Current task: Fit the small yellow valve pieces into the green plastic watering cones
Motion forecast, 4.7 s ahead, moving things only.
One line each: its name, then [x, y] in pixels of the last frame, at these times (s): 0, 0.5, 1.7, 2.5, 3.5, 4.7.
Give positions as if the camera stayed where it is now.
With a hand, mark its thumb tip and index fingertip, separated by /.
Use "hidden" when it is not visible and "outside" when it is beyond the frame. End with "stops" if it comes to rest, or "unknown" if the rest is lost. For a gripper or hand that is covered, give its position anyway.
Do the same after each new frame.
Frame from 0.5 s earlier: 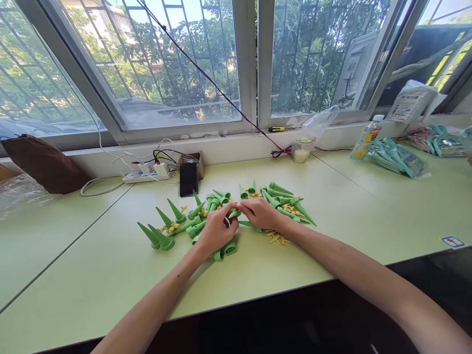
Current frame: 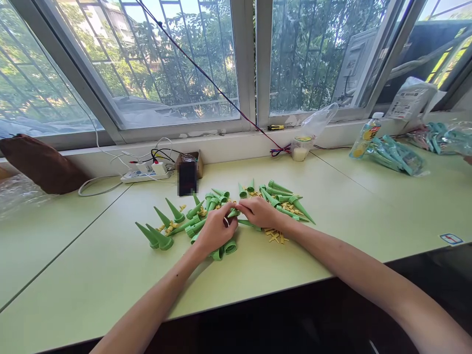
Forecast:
green plastic watering cone: [232, 213] [233, 215] [237, 215] [232, 205] [235, 201] [237, 204]
left hand: [235, 218]/[240, 213] [237, 217]/[241, 214] [237, 208]/[243, 205] [236, 209]/[235, 198] [237, 212]/[239, 195] [236, 209]/[243, 199]

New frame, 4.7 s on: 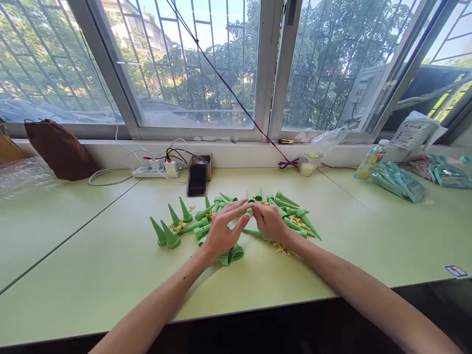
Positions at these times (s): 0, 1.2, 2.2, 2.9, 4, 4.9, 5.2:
left hand: [249, 215]/[256, 206] [245, 208]/[251, 211] [257, 225]/[251, 202] [253, 222]/[248, 198] [251, 216]/[245, 207] stops

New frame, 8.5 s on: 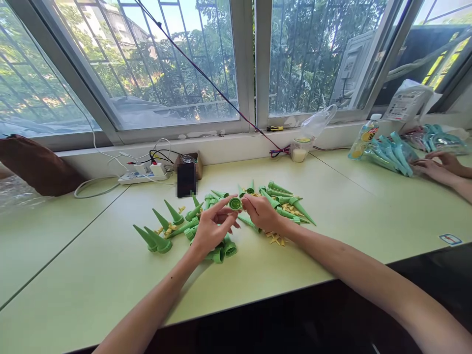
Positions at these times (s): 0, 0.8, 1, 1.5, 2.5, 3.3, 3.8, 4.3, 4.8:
left hand: [238, 213]/[238, 196] [237, 208]/[240, 201] [239, 210]/[233, 193] [241, 212]/[236, 195] [240, 213]/[239, 201] [234, 206]/[232, 222] [229, 201]/[231, 226] [232, 204]/[233, 221] [235, 207]/[233, 222]

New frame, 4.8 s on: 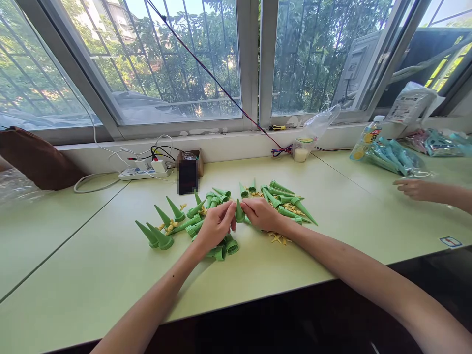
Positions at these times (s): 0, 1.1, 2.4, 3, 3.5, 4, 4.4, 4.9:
left hand: [238, 205]/[235, 220] [240, 207]/[235, 223] [241, 209]/[237, 222] [242, 208]/[237, 222] [245, 212]/[244, 210] [246, 215]/[240, 201] stops

